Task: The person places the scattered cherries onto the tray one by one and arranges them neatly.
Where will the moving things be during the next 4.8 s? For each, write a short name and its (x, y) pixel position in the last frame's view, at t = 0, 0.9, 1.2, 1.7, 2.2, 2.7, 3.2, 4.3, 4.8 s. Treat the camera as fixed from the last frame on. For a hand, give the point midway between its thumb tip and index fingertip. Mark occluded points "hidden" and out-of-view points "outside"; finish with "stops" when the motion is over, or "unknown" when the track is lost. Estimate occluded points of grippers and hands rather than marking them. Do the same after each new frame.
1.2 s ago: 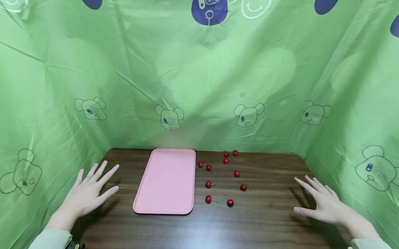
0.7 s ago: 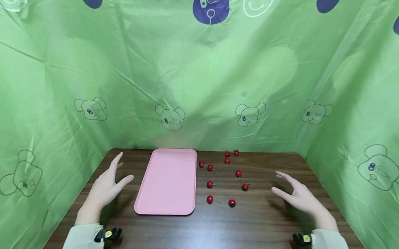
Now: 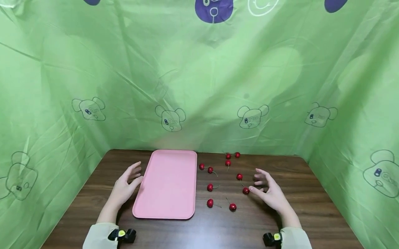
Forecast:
red cherry: (246, 191) (246, 191) (246, 191) (246, 191) (246, 190) (247, 189) (248, 188) (232, 170) (202, 160)
left hand: (138, 170) (143, 177) (143, 179) stops
right hand: (253, 180) (248, 190) (248, 191) (247, 191) (246, 192) (247, 192) (247, 190) (230, 172) (201, 160)

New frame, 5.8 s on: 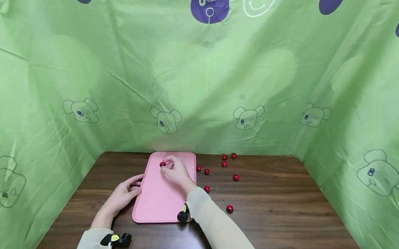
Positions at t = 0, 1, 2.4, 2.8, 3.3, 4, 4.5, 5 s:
red cherry: (163, 165) (152, 173) stops
right hand: (160, 166) (150, 174) (161, 165) (180, 157) (210, 156) (233, 166) (237, 169) (236, 174)

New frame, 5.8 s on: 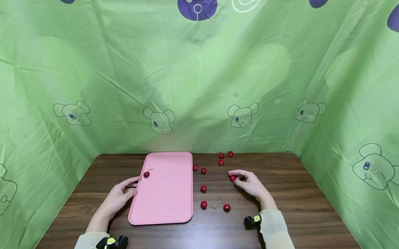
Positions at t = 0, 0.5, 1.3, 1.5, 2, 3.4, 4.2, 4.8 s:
red cherry: (233, 178) (233, 178) (233, 178) (233, 179) (233, 179) (234, 177) (233, 172) (223, 160)
right hand: (231, 179) (231, 180) (232, 180) (234, 179) (233, 180) (234, 179) (232, 173) (222, 162)

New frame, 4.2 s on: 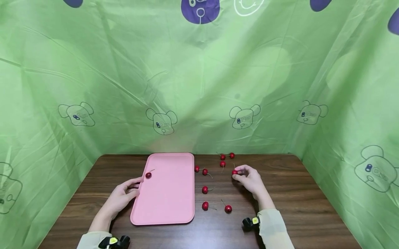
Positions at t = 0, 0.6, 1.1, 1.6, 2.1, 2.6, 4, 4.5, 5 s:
red cherry: (234, 173) (225, 161) (206, 154) (187, 156) (171, 162) (161, 171) (158, 174) stops
right hand: (234, 175) (223, 163) (205, 156) (184, 157) (169, 163) (158, 173) (155, 176) stops

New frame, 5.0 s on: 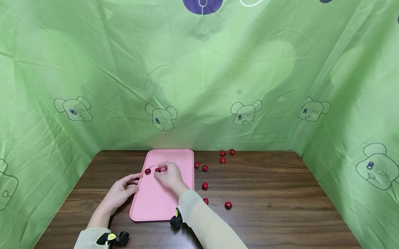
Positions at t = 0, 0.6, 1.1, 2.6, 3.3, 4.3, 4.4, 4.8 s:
right hand: (154, 172) (155, 172) (168, 165) (224, 192) (227, 202) (226, 206) stops

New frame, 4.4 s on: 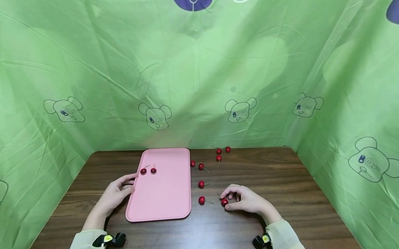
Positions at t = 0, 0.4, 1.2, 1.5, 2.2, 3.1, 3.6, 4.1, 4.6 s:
red cherry: (224, 203) (225, 202) (225, 200) (225, 200) (226, 196) (227, 192) (228, 189) (227, 178) (215, 165)
right hand: (223, 204) (223, 204) (224, 203) (225, 203) (226, 199) (227, 195) (227, 193) (226, 181) (214, 169)

